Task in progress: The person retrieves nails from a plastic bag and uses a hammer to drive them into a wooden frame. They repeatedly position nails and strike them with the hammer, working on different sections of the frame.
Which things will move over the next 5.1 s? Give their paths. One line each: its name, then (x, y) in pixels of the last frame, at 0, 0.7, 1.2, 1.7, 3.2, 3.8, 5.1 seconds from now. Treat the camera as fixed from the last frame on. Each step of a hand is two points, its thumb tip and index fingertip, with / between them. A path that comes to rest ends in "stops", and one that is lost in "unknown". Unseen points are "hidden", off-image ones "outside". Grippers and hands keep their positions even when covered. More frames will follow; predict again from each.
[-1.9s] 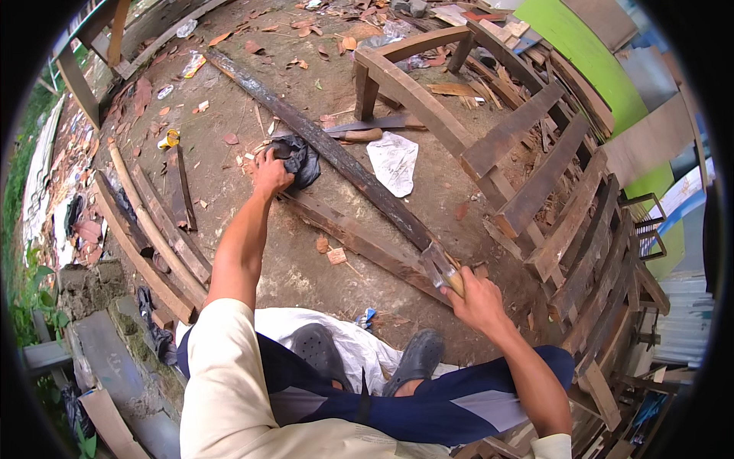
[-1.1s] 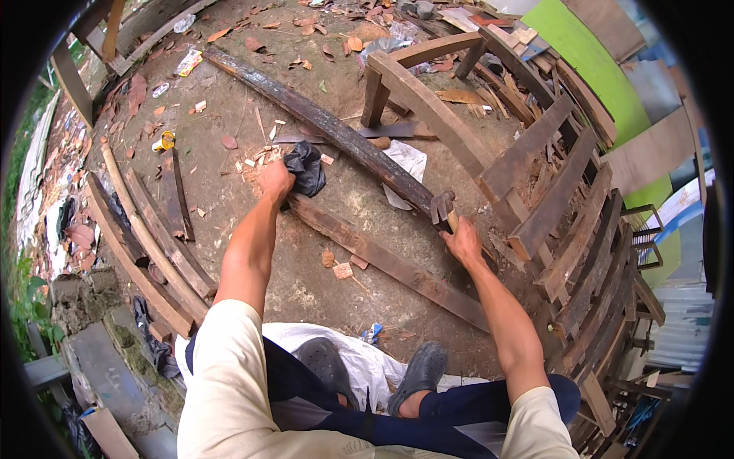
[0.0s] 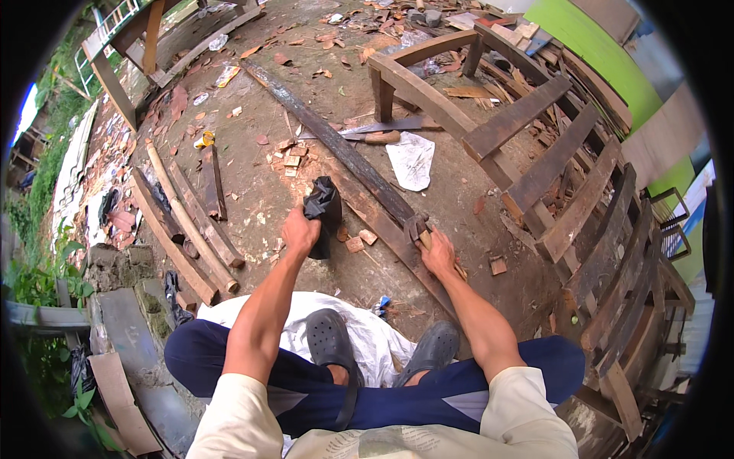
claw hammer with wooden handle: (422, 235) (372, 233) (410, 232) (414, 256) (448, 248) stops
black plastic bag of nails: (323, 212) (343, 234) (366, 244) (376, 269) (363, 267) (364, 261) (367, 268)
long dark wooden beam: (338, 147) (387, 192) stops
left hand: (310, 222)/(306, 211) (353, 235)/(360, 255) (346, 218)/(321, 227) (344, 249)/(331, 247) (343, 271)/(348, 253) (349, 252)/(351, 241) (355, 272)/(356, 263)
right hand: (418, 244)/(431, 231) (362, 244)/(370, 241) (400, 244)/(400, 244) (419, 277)/(420, 271) (382, 267)/(377, 263) (372, 259)/(382, 262) (376, 274)/(376, 262)

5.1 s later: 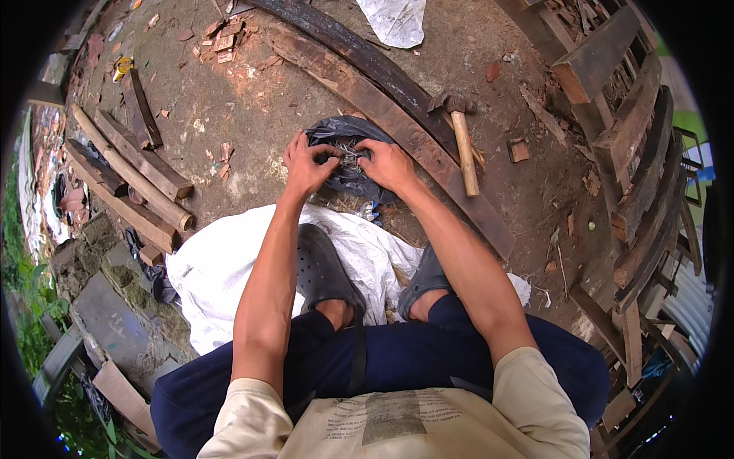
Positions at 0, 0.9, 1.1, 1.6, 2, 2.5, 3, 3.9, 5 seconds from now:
black plastic bag of nails: (349, 155) (342, 148) (344, 147) (343, 155) (343, 153) (336, 157) (339, 159) (345, 160) (348, 174)
left hand: (333, 163)/(333, 150) (316, 135)/(321, 118) (326, 138)/(329, 122) (320, 141)/(329, 131) (316, 143)/(329, 131) (307, 144)/(319, 126) (310, 149)/(322, 130) (329, 153)/(330, 141) (332, 201)/(333, 194)
right hand: (361, 162)/(360, 146) (358, 147)/(358, 139) (354, 147)/(355, 139) (351, 155)/(348, 145) (330, 159)/(346, 149) (341, 165)/(349, 156) (356, 161)/(353, 157) (364, 158)/(353, 153) (378, 180)/(366, 172)

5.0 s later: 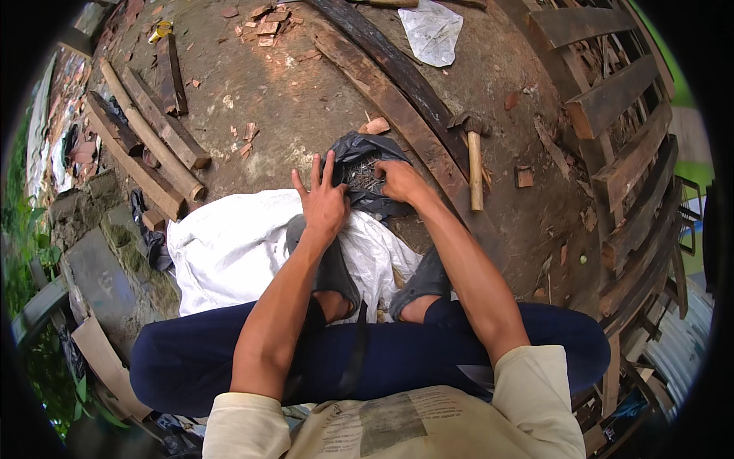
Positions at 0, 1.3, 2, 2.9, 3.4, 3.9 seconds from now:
dark wooden slat: (580, 24) (580, 24) (580, 24) (605, 33) stops
small metal nail: hidden hidden (437, 32) (544, 27) (544, 0) (543, 14)
left hand: (345, 197)/(346, 191) (343, 174)/(339, 171) (448, 35)/(440, 38) (548, 33)/(539, 21) (551, 10)/(540, 4) (547, 19)/(540, 9)
right hand: (390, 185)/(380, 176) (377, 155)/(375, 147) (455, 151)/(468, 151) (450, 153)/(458, 151) stops

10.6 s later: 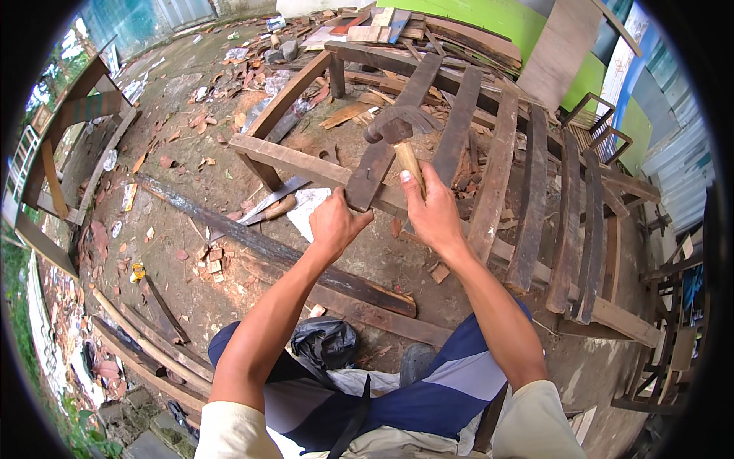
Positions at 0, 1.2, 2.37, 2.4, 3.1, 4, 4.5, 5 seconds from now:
claw hammer with wooden handle: (404, 149) (428, 133) (400, 176) (396, 179) (407, 170) (451, 99) (427, 142) (418, 155)
dark wooden slat: (405, 108) (392, 127) (399, 126) (400, 125) (398, 122) (393, 130) (395, 127) (401, 116)
right hand: (404, 176)/(410, 175) (421, 164)/(425, 156) (402, 192)/(415, 194) (401, 194)/(414, 196) (406, 191)/(418, 198) (436, 129)/(435, 139) (425, 161)/(431, 182) (419, 170)/(425, 188)

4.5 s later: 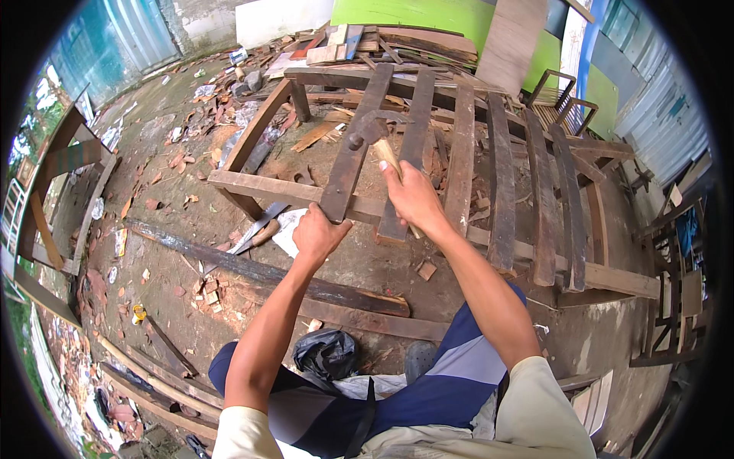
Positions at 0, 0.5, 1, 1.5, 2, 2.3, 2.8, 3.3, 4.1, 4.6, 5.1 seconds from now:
claw hammer with wooden handle: (382, 148) (377, 162) (388, 173) (383, 188) (376, 176) (354, 179) (361, 185) (362, 179) (350, 191) (359, 162) (359, 188)
left hand: (349, 225)/(318, 214) (340, 218)/(308, 210) (330, 199)/(315, 209) (313, 199)/(312, 201) (320, 209)/(321, 213) (329, 208)/(324, 214) (341, 205)/(337, 219) (338, 208)/(340, 226) (330, 211)/(334, 221) stops
right hand: (383, 166)/(393, 185) (380, 176)/(390, 192) (383, 182)/(379, 209) (378, 195)/(381, 223) (377, 192)/(387, 199) (360, 196)/(373, 197) (371, 192)/(387, 194) (370, 196)/(386, 199) (357, 205)/(373, 206) (362, 191)/(378, 191) (365, 205)/(378, 202)

